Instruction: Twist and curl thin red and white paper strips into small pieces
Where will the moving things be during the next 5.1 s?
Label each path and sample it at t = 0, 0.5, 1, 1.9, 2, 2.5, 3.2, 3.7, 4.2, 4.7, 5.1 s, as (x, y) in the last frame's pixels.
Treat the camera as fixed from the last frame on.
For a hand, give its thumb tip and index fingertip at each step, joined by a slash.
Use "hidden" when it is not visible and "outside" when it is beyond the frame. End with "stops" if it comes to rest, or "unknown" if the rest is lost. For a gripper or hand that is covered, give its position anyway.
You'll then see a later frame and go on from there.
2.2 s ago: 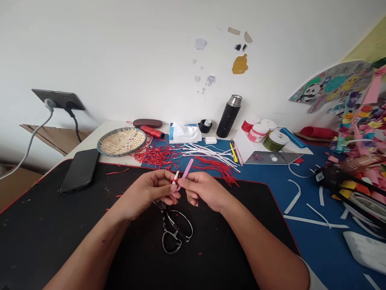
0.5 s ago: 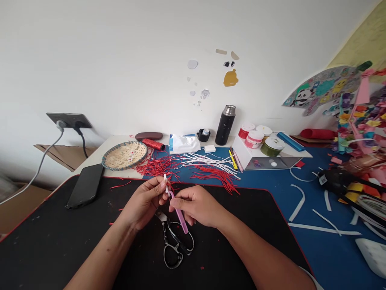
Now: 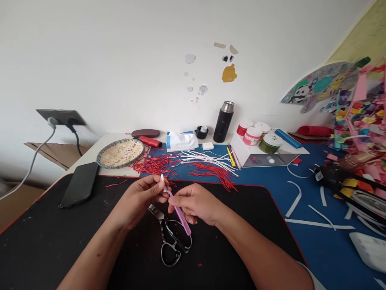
pink tweezers: (180, 214) (181, 215) (180, 218) (178, 197) (181, 190) (185, 187) (183, 187) (185, 181) stops
small twisted red and white paper piece: (164, 185) (163, 185) (164, 186) (166, 184) (167, 185) (167, 183) (168, 185) (170, 193) stops
left hand: (168, 183)/(167, 185) (168, 190)/(168, 186) (170, 191)/(169, 189) (172, 187)/(169, 183) (172, 187)/(169, 182) (169, 186)/(167, 183) (170, 187)/(169, 185) (174, 195)/(172, 194) (175, 197)/(174, 196) (174, 199)/(171, 196) (172, 199)/(171, 196)
right hand: (166, 199)/(171, 212) (168, 201)/(172, 214) (164, 201)/(172, 216) (175, 194)/(169, 190) (175, 191)/(169, 190) (174, 189)/(169, 188) (173, 190)/(169, 191) (174, 194)/(175, 201) (172, 192)/(181, 198) stops

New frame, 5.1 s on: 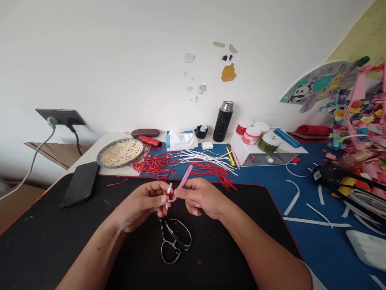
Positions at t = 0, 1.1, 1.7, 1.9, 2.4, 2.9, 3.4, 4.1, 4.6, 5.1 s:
pink tweezers: (183, 182) (181, 179) (174, 175) (175, 177) (171, 187) (170, 187) (170, 188) (160, 213) (175, 214) (175, 214)
small twisted red and white paper piece: (168, 195) (170, 195) (163, 190) (163, 190) (162, 184) (162, 183) (164, 184) stops
left hand: (171, 199)/(171, 195) (175, 202)/(171, 199) (169, 192)/(166, 191) (167, 191)/(166, 190) (163, 186)/(163, 182) (164, 185)/(163, 182) (167, 184)/(165, 184) (170, 184)/(167, 185) (167, 183)/(164, 181) (173, 187)/(168, 186)
right hand: (171, 191)/(179, 197) (172, 191)/(177, 199) (177, 184)/(174, 179) (175, 189)/(169, 178) (173, 190)/(170, 195) (173, 190)/(170, 192) (173, 190)/(174, 197) (171, 193)/(173, 208) (171, 191)/(172, 195) (172, 188)/(172, 187)

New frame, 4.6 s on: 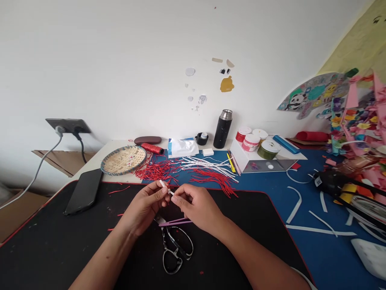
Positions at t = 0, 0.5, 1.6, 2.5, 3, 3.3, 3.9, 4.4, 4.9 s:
small twisted red and white paper piece: (167, 188) (168, 191) (171, 192) (175, 195) (171, 191) (172, 192) (173, 194) (175, 197) (171, 192)
left hand: (170, 189)/(167, 188) (175, 194)/(170, 192) (178, 193)/(174, 192) (178, 198)/(178, 197) (178, 192)/(173, 192) (178, 194)/(174, 193) (179, 195)/(175, 196) (175, 198)/(178, 200) (177, 193)/(173, 193)
right hand: (173, 198)/(174, 202) (174, 194)/(174, 194) (179, 190)/(177, 193) (181, 195)/(180, 200) (178, 191)/(175, 192) (179, 193)/(177, 195) (179, 197)/(178, 200) (181, 199)/(181, 201) (176, 194)/(177, 193)

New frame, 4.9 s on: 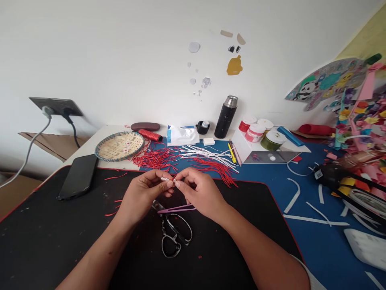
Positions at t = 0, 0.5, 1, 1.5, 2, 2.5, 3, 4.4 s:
left hand: (178, 182)/(172, 182) (178, 183)/(174, 185) (175, 188)/(179, 188) (179, 182)/(174, 182) (180, 184)/(176, 186) (178, 187)/(177, 188) (181, 183)/(175, 183) (175, 180)/(173, 179)
right hand: (176, 182)/(176, 182) (180, 185)/(178, 187) (182, 187)/(180, 190) (178, 182)/(177, 182) (181, 186)/(179, 188) (182, 188)/(180, 191) (178, 182)/(177, 184) (179, 175)/(178, 178)

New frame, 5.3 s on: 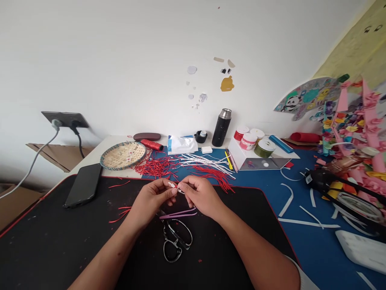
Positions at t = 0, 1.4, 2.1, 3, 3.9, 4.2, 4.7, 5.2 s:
left hand: (181, 191)/(175, 190) (173, 181)/(170, 188) (177, 185)/(174, 192) (175, 182)/(170, 187) (173, 183)/(173, 177) (173, 184)/(174, 183) (173, 184)/(172, 185) (174, 185)/(170, 188)
right hand: (178, 184)/(179, 191) (182, 177)/(182, 187) (179, 179)/(179, 186) (180, 180)/(179, 185) (174, 190)/(175, 197) (173, 190)/(174, 198) (172, 191)/(174, 199) (175, 192)/(177, 199)

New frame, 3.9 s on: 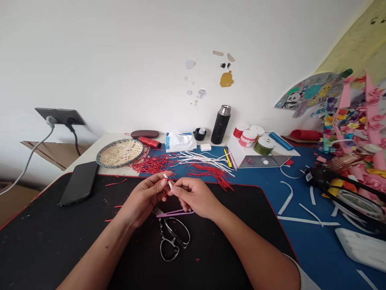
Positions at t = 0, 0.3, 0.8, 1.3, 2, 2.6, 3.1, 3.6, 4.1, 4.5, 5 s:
pink tweezers: (175, 213) (175, 213) (175, 213) (175, 213) (166, 213) (166, 207) (171, 195) (169, 193) (167, 187) (181, 180) (183, 184)
small twisted red and white paper piece: (168, 181) (168, 181) (167, 182) (168, 182) (160, 177) (159, 176) (151, 171) (157, 174) (158, 176) stops
left hand: (170, 181)/(171, 175) (170, 182)/(171, 181) (170, 182)/(169, 183) (171, 183)/(167, 186) (162, 176)/(160, 180) (161, 175)/(159, 179) (154, 171)/(152, 175) (159, 173)/(158, 177) (162, 173)/(161, 178) (164, 177)/(164, 178) (161, 174)/(163, 177)
right hand: (171, 188)/(172, 195) (170, 188)/(171, 196) (169, 190)/(172, 198) (172, 191)/(174, 197) (169, 212)/(171, 213) (167, 208)/(169, 208) (170, 203)/(165, 200) (168, 207)/(166, 204) (175, 193)/(167, 195) (180, 176)/(179, 176) (177, 186)/(176, 189)

